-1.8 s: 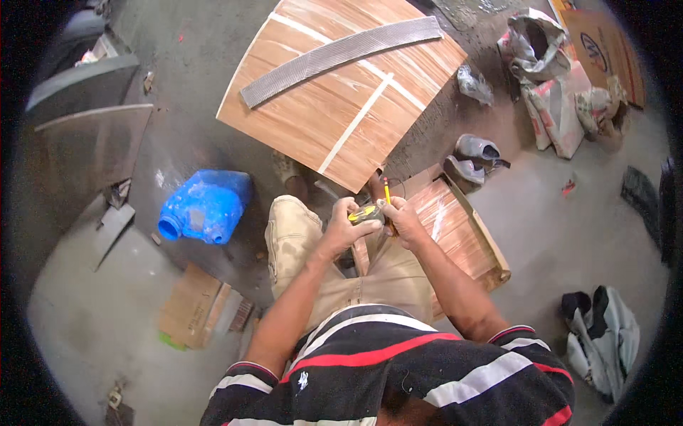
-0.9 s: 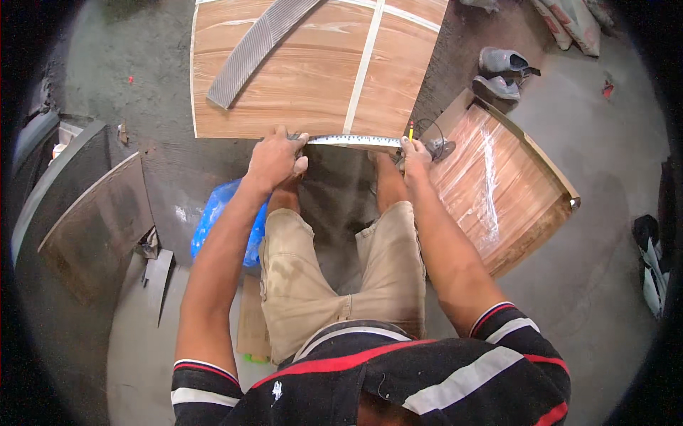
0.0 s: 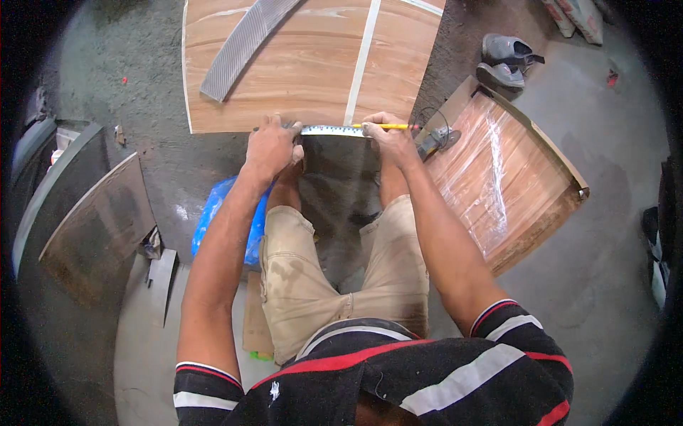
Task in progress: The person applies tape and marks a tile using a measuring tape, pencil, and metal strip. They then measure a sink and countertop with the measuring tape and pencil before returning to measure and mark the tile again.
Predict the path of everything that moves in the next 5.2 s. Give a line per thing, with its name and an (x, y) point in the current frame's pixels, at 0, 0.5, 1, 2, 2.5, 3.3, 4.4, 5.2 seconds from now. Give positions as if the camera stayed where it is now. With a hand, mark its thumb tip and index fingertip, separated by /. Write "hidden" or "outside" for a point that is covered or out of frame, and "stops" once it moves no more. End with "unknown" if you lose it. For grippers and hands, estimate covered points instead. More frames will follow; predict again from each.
yellow and black tape measure: (289, 131) (290, 137) (292, 138) (298, 195) (239, 167) (245, 142) stops
yellow pencil: (384, 126) (379, 128) (381, 127) (502, 127) (451, 113) (461, 85) (445, 47) (435, 10)
long gray ribbed strip: (259, 21) (259, 21) (259, 21) (259, 21) (259, 21) outside (408, 71) (399, 51)
left hand: (296, 148)/(298, 124) (295, 150)/(296, 125) (296, 151)/(297, 125) (305, 197)/(292, 162) (256, 162)/(240, 158) (234, 71)/(211, 49) (381, 191)/(349, 164) (364, 144)/(356, 138)
right hand: (372, 122)/(369, 125) (362, 128)/(364, 126) (362, 128)/(363, 126) (479, 124)/(475, 117) (441, 121)/(440, 118) (448, 93)/(446, 91) (430, 38)/(429, 42) (419, 5)/(417, 6)

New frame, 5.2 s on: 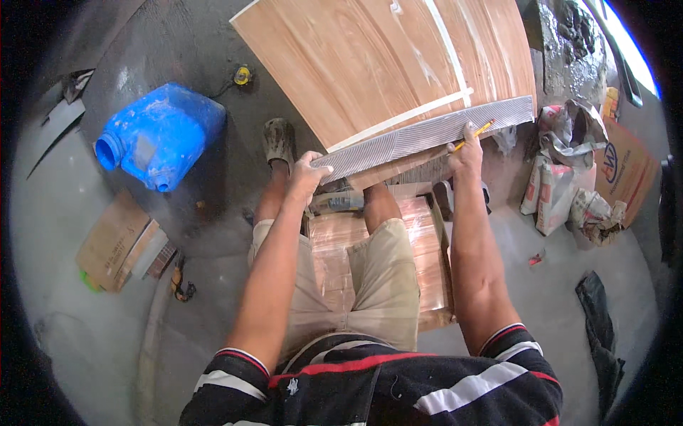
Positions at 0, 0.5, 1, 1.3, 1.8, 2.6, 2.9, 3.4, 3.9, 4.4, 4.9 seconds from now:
yellow pencil: (473, 135) (475, 117) (476, 116) (477, 114) (477, 115) (474, 115) (475, 116) (478, 115) (478, 115) (476, 115) (434, 123)
right hand: (468, 123)/(465, 122) (464, 115)/(462, 122) (462, 114)/(458, 125) (463, 112)/(459, 122) (464, 113)/(460, 122) (461, 113)/(459, 122) (460, 115)/(459, 124) (464, 114)/(464, 123) (464, 113)/(463, 122) (465, 116)/(463, 125) (420, 125)/(414, 133)

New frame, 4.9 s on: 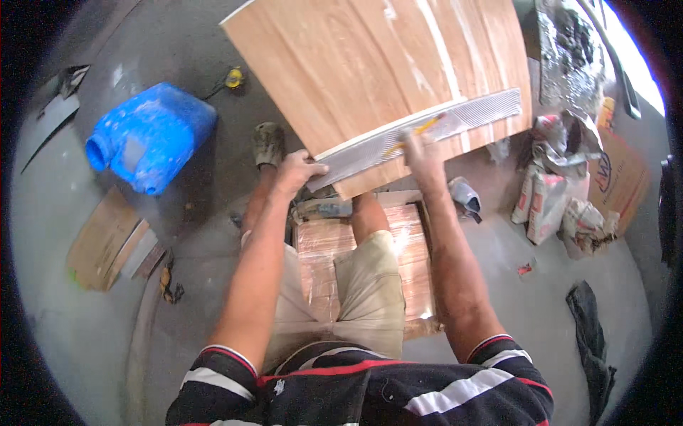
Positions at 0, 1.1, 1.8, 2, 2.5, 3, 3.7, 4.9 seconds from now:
yellow pencil: (418, 131) (385, 126) (482, 101) (484, 106) (394, 122) (330, 148) (496, 111) (444, 244)
long gray ribbed strip: (414, 133) (415, 128) (413, 133) (413, 133) (410, 134) (413, 133) (413, 131) (395, 240)
left hand: (322, 169)/(316, 162) (321, 172)/(315, 164) (320, 171)/(314, 163) (320, 171)/(315, 163) (322, 169)/(315, 163) (326, 170)/(317, 162) (319, 168)/(311, 163) (282, 320)/(294, 292)
right hand: (404, 133)/(397, 141) (376, 127)/(380, 127) (473, 96)/(472, 96) (473, 100)/(470, 103) (383, 122)/(384, 127) (332, 146)/(340, 146) (487, 107)/(484, 106) (437, 230)/(429, 219)

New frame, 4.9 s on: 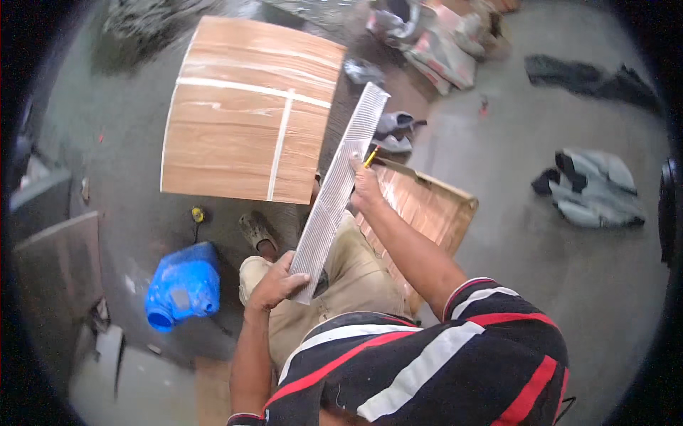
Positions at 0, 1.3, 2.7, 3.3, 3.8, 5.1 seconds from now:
yellow and black tape measure: (197, 214) (197, 214) hidden (173, 281) (160, 339) hidden
yellow pencil: (369, 159) (411, 224) (361, 242) (336, 244) (338, 208) (32, 158)
long gray ribbed strip: (339, 186) (399, 218) (401, 207) (401, 207) (401, 207) hidden
left hand: (311, 277)/(309, 260) (257, 260)/(254, 264) (207, 209)/(195, 207) (167, 279)/(172, 263) (146, 325)/(154, 315) unknown
right hand: (353, 157)/(347, 158) (414, 230)/(417, 230) (357, 244)/(361, 238) (329, 254)/(337, 247) (337, 220)/(345, 212) (29, 170)/(39, 163)

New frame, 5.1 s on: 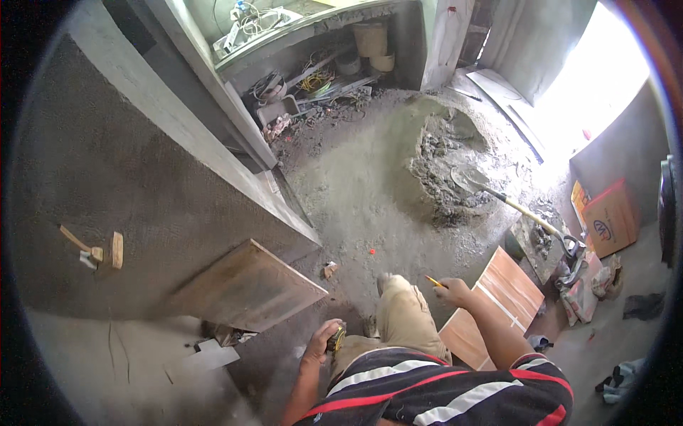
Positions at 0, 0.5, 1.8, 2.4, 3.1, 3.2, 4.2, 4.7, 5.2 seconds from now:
yellow and black tape measure: (335, 339) (366, 219) (302, 64) (280, 41) (269, 48) (269, 51) (273, 39) (272, 36) (274, 45)
yellow pencil: (437, 282) (384, 189) outside (269, 4) (252, 31) (249, 36) (253, 25) (251, 26) (247, 32)
left hand: (334, 326)/(341, 322) (375, 206)/(372, 203) (301, 48)/(305, 53) (274, 38)/(277, 42) (262, 37)/(267, 43) (261, 37)/(267, 43) (267, 36)/(269, 45) stops
right hand: (436, 290)/(440, 292) (387, 193)/(391, 200) outside (270, 6)/(273, 8) (253, 33)/(255, 37) (253, 35)/(256, 39) (253, 27)/(256, 30) (252, 27)/(255, 31) (249, 33)/(252, 35)

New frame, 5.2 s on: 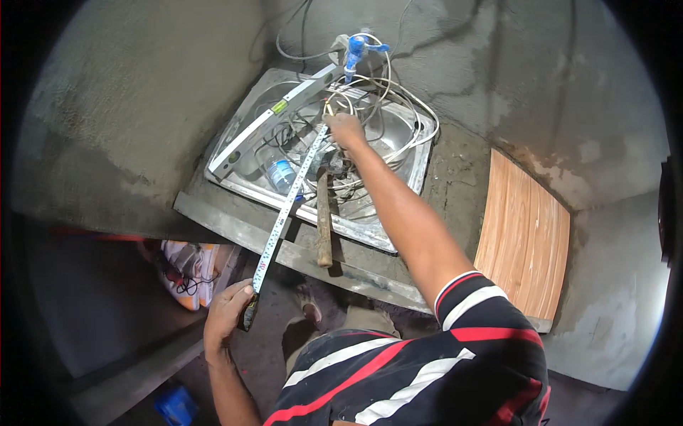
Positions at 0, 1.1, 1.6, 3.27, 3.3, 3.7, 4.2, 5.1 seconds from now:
yellow and black tape measure: (248, 311) (256, 284) (257, 279) (268, 274) (264, 276) (268, 273) (267, 278) (269, 301)
yellow pencil: (330, 111) (335, 110) (345, 111) (366, 93) (360, 94) (365, 90) (357, 91) (372, 79)
left hand: (250, 288)/(257, 283) (260, 264)/(263, 264) (261, 260)/(259, 257) (274, 255)/(270, 253) (272, 257)/(269, 256) (271, 258)/(268, 255) (271, 258)/(268, 257) (260, 282)/(261, 275)
right hand: (326, 119)/(331, 126) (327, 120)/(328, 127) (335, 119)/(337, 124) (360, 104)/(361, 110) (356, 104)/(356, 110) (357, 94)/(363, 104) (354, 99)/(364, 102) (361, 90)/(367, 95)

